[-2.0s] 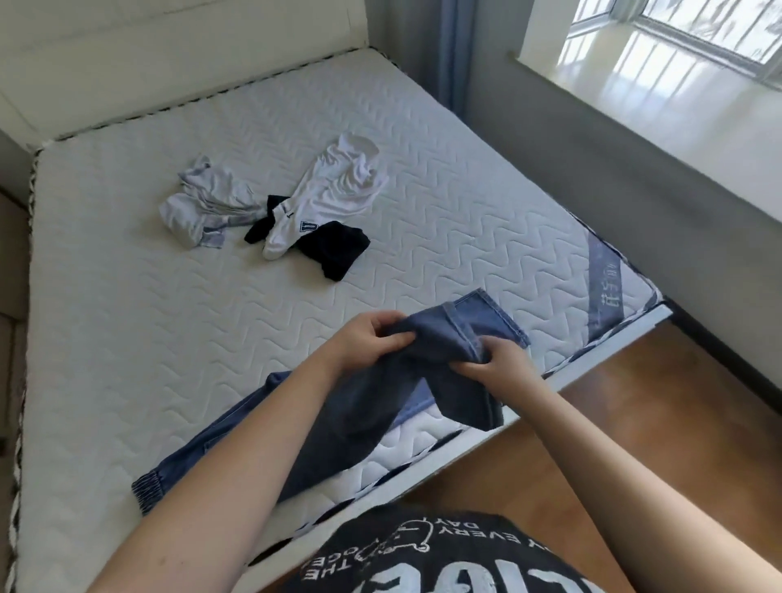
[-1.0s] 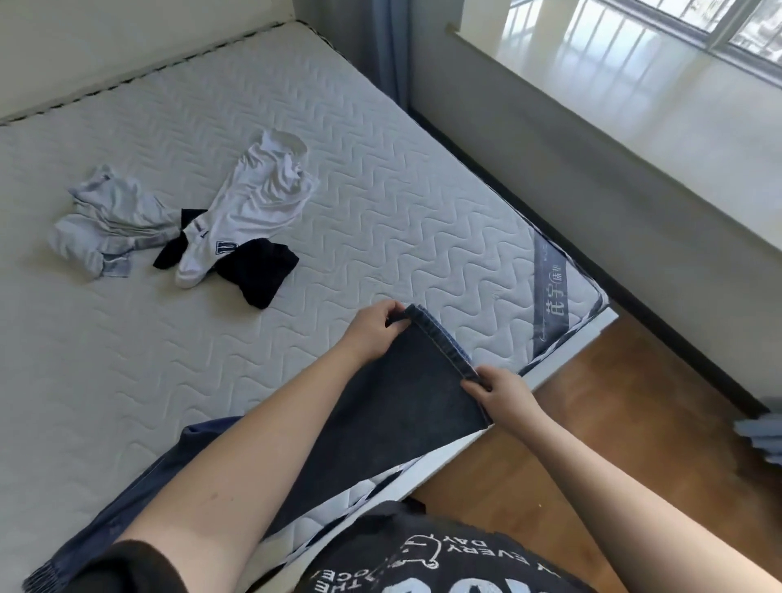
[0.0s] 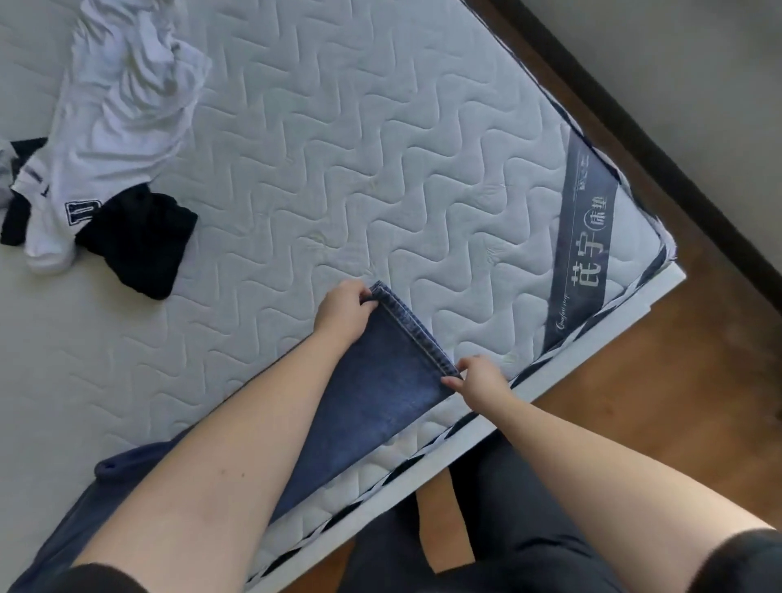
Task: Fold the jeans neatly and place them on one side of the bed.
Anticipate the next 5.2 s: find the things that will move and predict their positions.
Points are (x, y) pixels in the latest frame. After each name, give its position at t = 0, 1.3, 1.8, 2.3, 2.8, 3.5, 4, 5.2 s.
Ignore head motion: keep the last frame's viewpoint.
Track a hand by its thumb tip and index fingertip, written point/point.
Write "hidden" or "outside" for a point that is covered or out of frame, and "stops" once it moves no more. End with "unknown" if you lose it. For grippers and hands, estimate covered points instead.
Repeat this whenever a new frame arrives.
blue denim jeans: (315, 455) (354, 421) (331, 402) (331, 402) (326, 421) (321, 426) (314, 432) (303, 429)
left hand: (374, 301)/(368, 300) (423, 276)/(417, 258) (330, 401)/(316, 370) (224, 440)/(203, 413) (182, 420)/(182, 414) (173, 416)/(169, 413) (161, 455)/(162, 446) (203, 452)/(183, 428)
right hand: (441, 377)/(455, 379) (519, 323)/(532, 321) (433, 373)/(434, 364) (312, 424)/(303, 393) (240, 426)/(229, 392) (255, 387)/(256, 377) (263, 418)/(257, 407) (221, 463)/(201, 436)

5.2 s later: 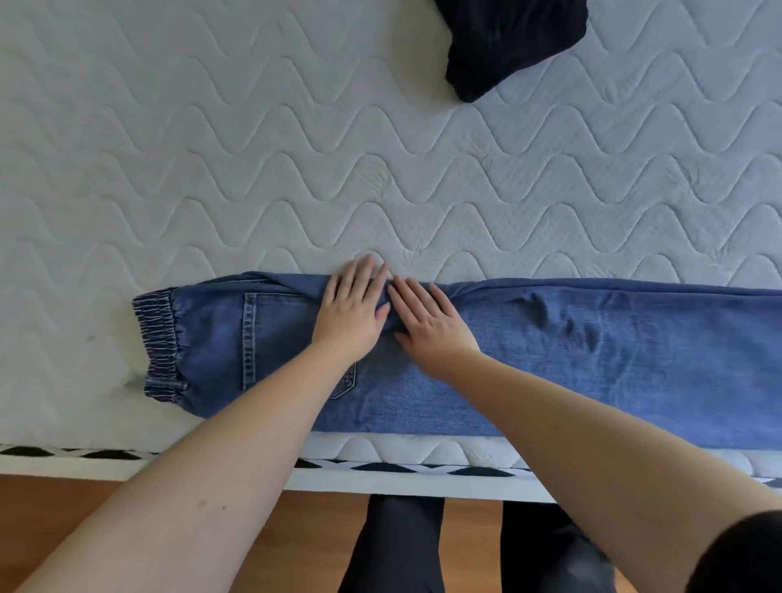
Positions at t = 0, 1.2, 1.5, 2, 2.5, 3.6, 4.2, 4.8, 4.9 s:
blue denim jeans: (470, 352) (506, 355) (506, 355) (547, 344) (541, 340) (443, 362) (360, 362) (373, 338) (377, 333)
left hand: (386, 303)/(379, 261) (486, 366)/(500, 327) (589, 398)/(612, 355) (597, 396)/(641, 335) (604, 384)/(640, 336) (391, 344)/(387, 293) (341, 352)/(347, 309) (288, 318)/(302, 305) (306, 321)/(309, 316)
right hand: (397, 329)/(395, 285) (644, 393)/(658, 358) (730, 408)/(741, 372) outside outside (537, 345)/(536, 287) (369, 338)/(373, 288) (327, 345)/(345, 303) (318, 351)/(336, 320)

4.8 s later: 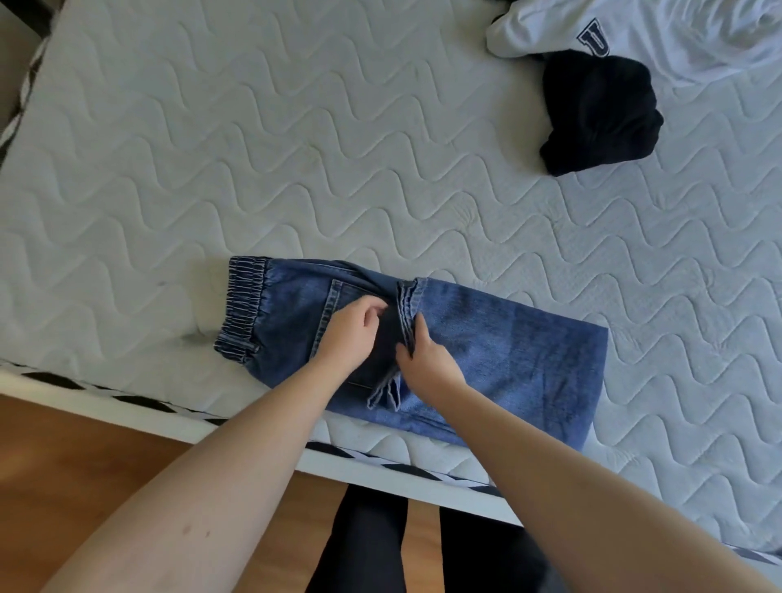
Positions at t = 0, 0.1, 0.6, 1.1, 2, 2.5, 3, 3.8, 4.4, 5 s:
blue denim jeans: (428, 348) (429, 346) (424, 357) (419, 354) (451, 382) (459, 383) (462, 389) (461, 341) (441, 368) (424, 356)
left hand: (372, 310)/(383, 303) (386, 317)/(383, 314) (399, 386)/(389, 364) (407, 370)/(389, 325) (579, 342)/(561, 324) (598, 341)/(584, 327) (603, 353)/(601, 321) (612, 375)/(612, 372) (485, 347)/(486, 334) (417, 352)/(400, 351)
right hand: (401, 343)/(420, 311) (394, 346)/(406, 323) (487, 441)/(497, 385) (559, 467)/(568, 409) (561, 454)/(552, 450) (587, 462)/(570, 452) (589, 457)/(591, 469) (597, 425)/(596, 415) (575, 462)/(572, 454) (524, 441)/(517, 432)

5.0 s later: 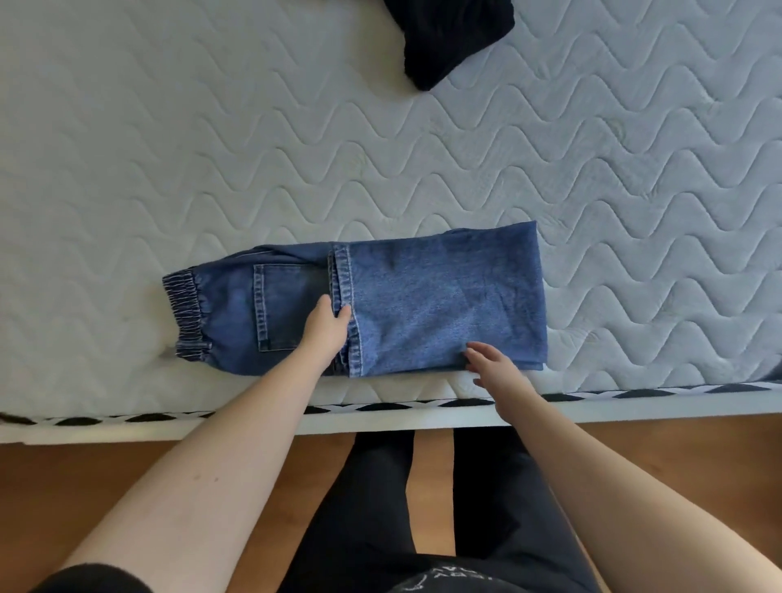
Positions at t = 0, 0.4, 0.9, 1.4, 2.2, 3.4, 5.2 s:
blue denim jeans: (373, 306) (368, 304) (366, 303) (369, 305) (363, 304) (375, 307) (321, 311)
left hand: (347, 303)/(337, 308) (328, 297)/(324, 299) (346, 344)/(320, 324) (337, 351)/(328, 360) (338, 281)/(314, 263) (375, 274)/(376, 252) (219, 351)/(200, 317)
right hand: (467, 349)/(463, 344) (464, 356)/(459, 367) (468, 359)/(467, 369) (466, 363)/(460, 377) (450, 331)/(445, 332) (514, 246)/(521, 226) (330, 302)/(345, 274)

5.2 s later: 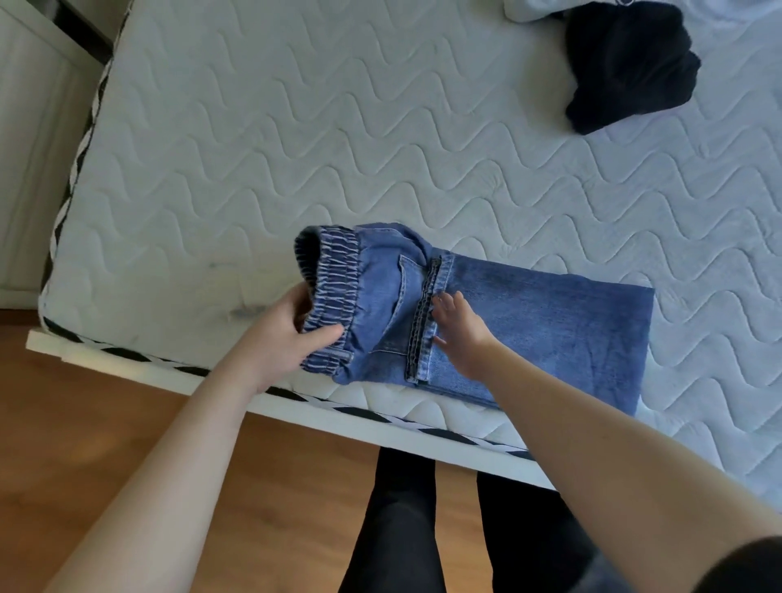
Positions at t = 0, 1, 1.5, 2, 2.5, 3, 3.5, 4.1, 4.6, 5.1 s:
blue denim jeans: (470, 320) (549, 337) (547, 345) (541, 343) (549, 341) (549, 341) (547, 342) (547, 349) (761, 413) hidden
left hand: (345, 329)/(341, 288) (570, 366)/(575, 360) (531, 320)/(539, 267) (517, 364)/(535, 299) (520, 342)/(525, 298) (516, 351)/(521, 313) (480, 340)/(471, 305) (471, 340)/(465, 316) (641, 362)/(585, 309) outside
right hand: (431, 310)/(448, 287) (609, 321)/(595, 327) (576, 353)/(590, 346) (581, 348)/(616, 336) (563, 337)/(590, 306) (610, 341)/(657, 322) (589, 347)/(599, 349) (589, 349)/(605, 340) outside unknown

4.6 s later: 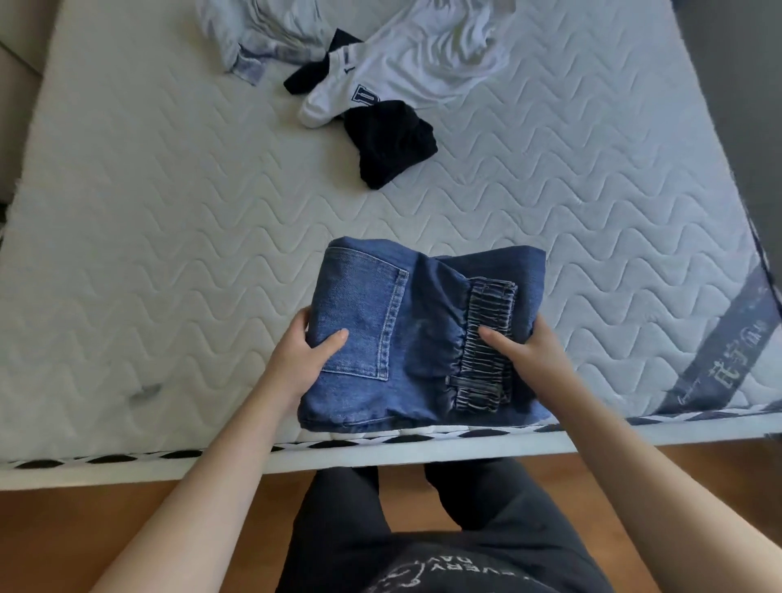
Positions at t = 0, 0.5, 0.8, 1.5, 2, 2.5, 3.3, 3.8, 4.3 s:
blue denim jeans: (423, 340) (484, 413) outside hidden hidden hidden outside outside outside
left hand: (348, 331)/(331, 309) (322, 341)/(319, 303) (282, 416)/(301, 342) outside outside outside outside outside outside
right hand: (480, 330)/(496, 312) (651, 414)/(640, 367) outside/(689, 540) unknown

